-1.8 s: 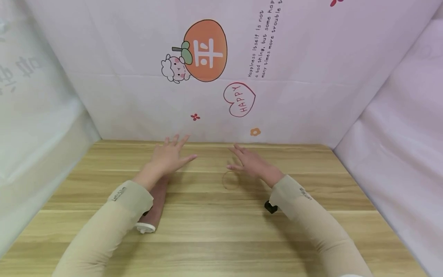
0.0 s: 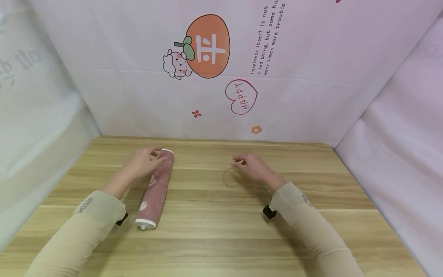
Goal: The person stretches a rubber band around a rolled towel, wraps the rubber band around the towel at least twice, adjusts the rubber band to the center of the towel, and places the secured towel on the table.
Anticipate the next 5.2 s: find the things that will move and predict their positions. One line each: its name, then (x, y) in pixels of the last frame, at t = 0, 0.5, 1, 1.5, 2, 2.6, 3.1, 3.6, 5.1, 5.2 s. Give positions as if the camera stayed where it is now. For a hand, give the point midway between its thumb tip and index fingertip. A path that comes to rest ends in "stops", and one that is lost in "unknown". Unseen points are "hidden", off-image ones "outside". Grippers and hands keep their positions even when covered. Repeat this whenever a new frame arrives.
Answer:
rolled pink towel: (156, 189) (156, 189) (156, 189) (156, 189) (157, 190) (157, 190) (156, 190) (157, 190) (167, 172) (168, 171)
left hand: (168, 153) (164, 158) (162, 163) (166, 170) (168, 174) (168, 174) (166, 173) (166, 173) (172, 168) (173, 167)
right hand: (237, 161) (238, 166) (239, 168) (241, 171) (242, 173) (242, 173) (242, 172) stops

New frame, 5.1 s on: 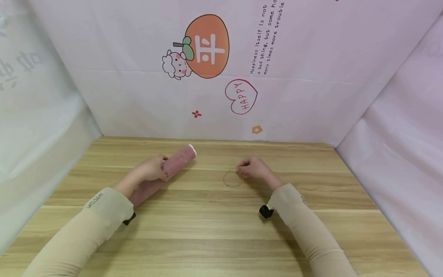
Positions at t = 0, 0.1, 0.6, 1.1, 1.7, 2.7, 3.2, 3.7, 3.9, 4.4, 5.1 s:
rolled pink towel: (166, 172) (167, 172) (176, 167) (183, 168) (188, 167) (193, 167) (195, 168) (196, 168) (196, 167) stops
thin tan rubber band: (233, 178) (232, 178) (233, 176) (233, 174) (233, 164) (236, 161) (235, 161) (233, 160) (232, 159) (228, 156) (221, 157)
left hand: (172, 168) (173, 167) (179, 168) (187, 169) (192, 169) (200, 169) (202, 171) (202, 170) (203, 169) (204, 168) (207, 169)
right hand: (242, 169) (242, 169) (240, 167) (238, 164) (238, 156) (237, 149) (235, 149) (232, 148) (232, 149) (229, 148) (223, 151)

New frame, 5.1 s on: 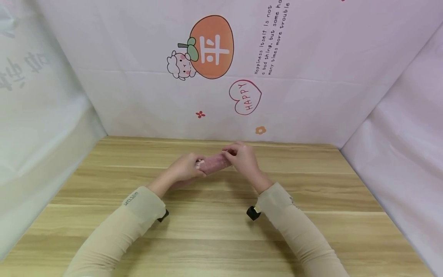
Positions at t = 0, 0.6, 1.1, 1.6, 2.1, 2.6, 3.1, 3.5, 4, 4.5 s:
thin tan rubber band: (225, 158) (219, 159) (219, 158) (219, 155) (219, 154) (217, 156) (222, 153) (223, 152) (223, 148) (222, 149)
left hand: (211, 169) (212, 167) (210, 166) (207, 163) (209, 166) (209, 166) (209, 166) (207, 164) (208, 159) (210, 160)
right hand: (227, 151) (222, 155) (223, 155) (226, 156) (225, 158) (221, 159) (231, 151) stops

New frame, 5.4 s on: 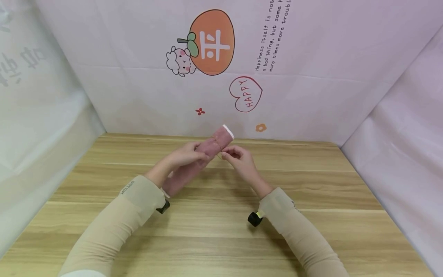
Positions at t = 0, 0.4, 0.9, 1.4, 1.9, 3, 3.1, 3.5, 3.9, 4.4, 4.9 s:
rolled pink towel: (198, 162) (196, 162) (195, 160) (192, 159) (188, 158) (187, 156) (188, 156) (191, 158) (195, 157) (200, 157) (202, 161)
thin tan rubber band: (219, 147) (216, 148) (217, 151) (218, 152) (221, 150) (228, 144) (227, 145) (230, 144) (232, 144) (236, 141) (237, 139)
left hand: (213, 153) (216, 144) (212, 141) (209, 140) (202, 136) (196, 131) (197, 131) (199, 132) (203, 131) (214, 136) (218, 140)
right hand: (226, 153) (225, 153) (229, 156) (232, 160) (239, 160) (269, 152) (269, 152) (278, 149) (268, 140) (260, 134) (257, 130)

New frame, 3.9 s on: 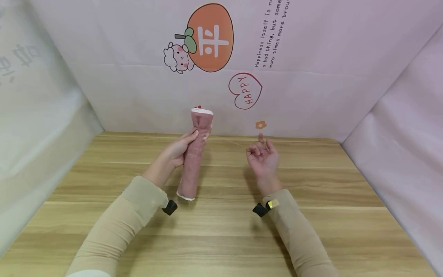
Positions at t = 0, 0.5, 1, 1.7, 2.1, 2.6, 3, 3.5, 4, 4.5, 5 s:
rolled pink towel: (194, 155) (199, 156) (202, 159) (198, 161) (197, 162) (196, 163) (195, 163) (198, 163) stops
thin tan rubber band: (231, 142) (235, 139) (237, 137) (239, 138) (234, 140) (228, 144) (228, 145) (222, 154) (219, 156) (218, 154) (216, 147)
left hand: (202, 130) (213, 134) (217, 139) (218, 145) (218, 150) (218, 154) (217, 157) (220, 161) (222, 163) (222, 158) (219, 151)
right hand: (268, 138) (260, 132) (257, 128) (239, 134) (233, 139) (227, 144) (225, 146) (222, 155) (222, 158) (225, 150) (240, 136)

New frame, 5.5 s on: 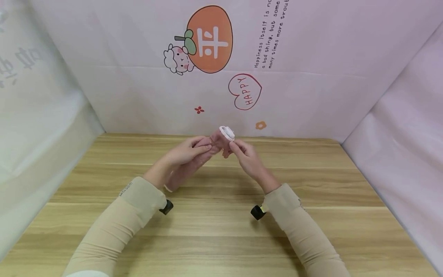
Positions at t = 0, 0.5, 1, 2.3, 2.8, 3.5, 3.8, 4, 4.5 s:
thin tan rubber band: (217, 145) (217, 147) (218, 149) (224, 151) (225, 150) (229, 149) stops
left hand: (216, 144) (216, 145) (214, 144) (209, 144) (209, 144) (206, 139) stops
right hand: (231, 148) (227, 157) (233, 158) (245, 163) (251, 164) (256, 163) (259, 165) (259, 165) (262, 167)

